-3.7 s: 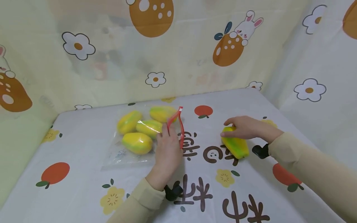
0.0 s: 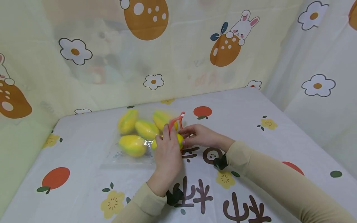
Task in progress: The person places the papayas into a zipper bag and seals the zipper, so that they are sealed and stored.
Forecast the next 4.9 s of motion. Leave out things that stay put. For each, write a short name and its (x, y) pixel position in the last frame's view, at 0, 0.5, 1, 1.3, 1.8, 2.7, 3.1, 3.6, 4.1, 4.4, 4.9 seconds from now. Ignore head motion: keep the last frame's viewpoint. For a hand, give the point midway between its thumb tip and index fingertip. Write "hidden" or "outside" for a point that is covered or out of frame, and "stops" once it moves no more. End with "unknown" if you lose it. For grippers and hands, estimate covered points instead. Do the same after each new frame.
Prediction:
yellow-green papaya: (167, 142) (156, 148) (162, 145) stops
clear zipper bag with red seal: (146, 137) (148, 137) (149, 137) (150, 138) (151, 138) (153, 143) (157, 143) (156, 144) (157, 144) (157, 141) (157, 141)
left hand: (181, 135) (185, 134) (188, 140) (189, 143) (189, 146) (198, 141) (181, 108) (186, 109) (187, 109) (186, 106) (182, 104)
right hand: (186, 137) (182, 140) (210, 116) (214, 113) (195, 117) (188, 111) (188, 111) (188, 110) (188, 111) (188, 115) (192, 133)

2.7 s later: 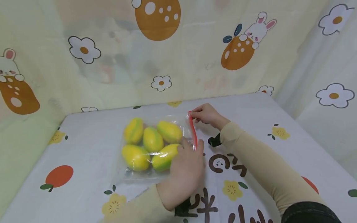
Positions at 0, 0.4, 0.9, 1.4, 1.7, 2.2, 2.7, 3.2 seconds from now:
clear zipper bag with red seal: (158, 146) (161, 146) (161, 147) (162, 147) (162, 144) (162, 144) (165, 143) (165, 143)
left hand: (205, 148) (188, 112) (193, 112) (194, 112) (193, 109) (189, 107) (190, 105) (191, 105)
right hand: (194, 115) (195, 114) (195, 114) (195, 114) (195, 119) (198, 138) (206, 157) (208, 169)

